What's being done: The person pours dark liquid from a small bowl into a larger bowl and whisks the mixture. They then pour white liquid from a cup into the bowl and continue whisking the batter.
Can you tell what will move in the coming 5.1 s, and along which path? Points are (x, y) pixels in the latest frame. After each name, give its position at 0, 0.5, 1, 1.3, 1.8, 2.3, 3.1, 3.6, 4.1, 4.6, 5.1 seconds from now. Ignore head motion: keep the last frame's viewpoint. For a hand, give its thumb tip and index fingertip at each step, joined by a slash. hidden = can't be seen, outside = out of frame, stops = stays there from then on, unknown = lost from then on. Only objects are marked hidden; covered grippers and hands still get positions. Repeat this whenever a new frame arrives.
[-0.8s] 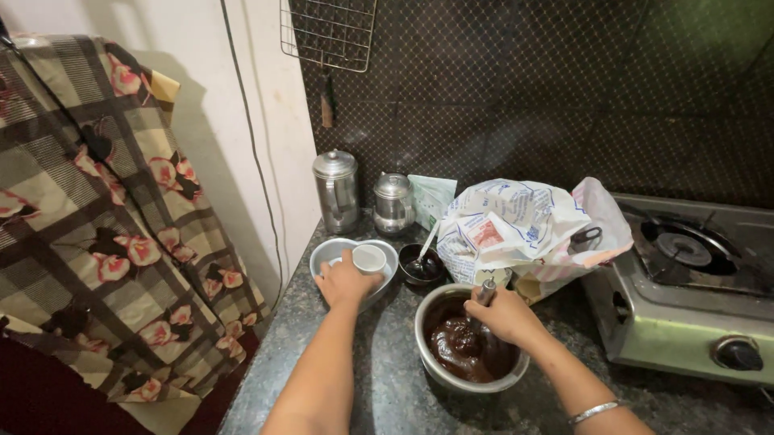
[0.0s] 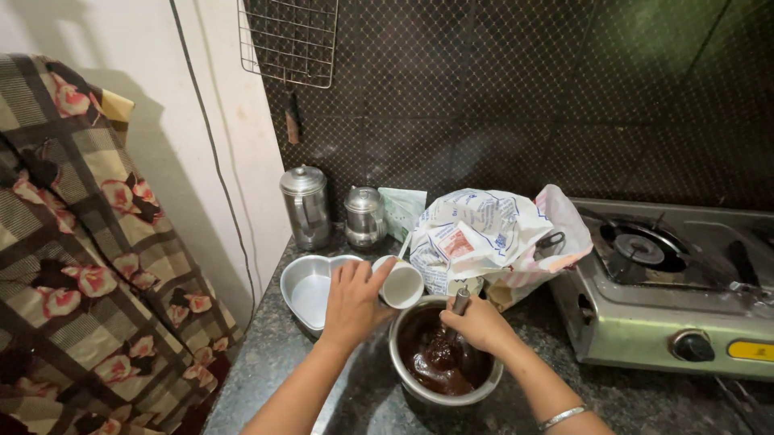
small white cup: (398, 284) (420, 294) (432, 298) (432, 294) (356, 264) (340, 277) (339, 286) stops
metal whisk: (453, 320) (457, 321) (468, 319) (470, 316) (466, 317) (468, 318) (464, 323) (442, 351) (438, 319) (479, 329) (453, 359)
left hand: (399, 309)/(392, 257) (407, 304)/(422, 276) (411, 308)/(444, 296) (410, 304)/(445, 293) (371, 280)/(336, 253) (358, 288)/(321, 276) (407, 300)/(400, 311) (410, 298)/(398, 313) (411, 298)/(407, 308) (418, 300)/(411, 315) (418, 297)/(412, 314)
right hand: (444, 316)/(454, 318) (447, 317)/(455, 320) (458, 304)/(462, 315) (458, 306)/(461, 315) (455, 313)/(460, 324) (454, 314)/(460, 326) (460, 311)/(460, 322) (435, 347)/(436, 360) (432, 305)/(432, 313) (469, 324)/(468, 335) (445, 356)/(444, 368)

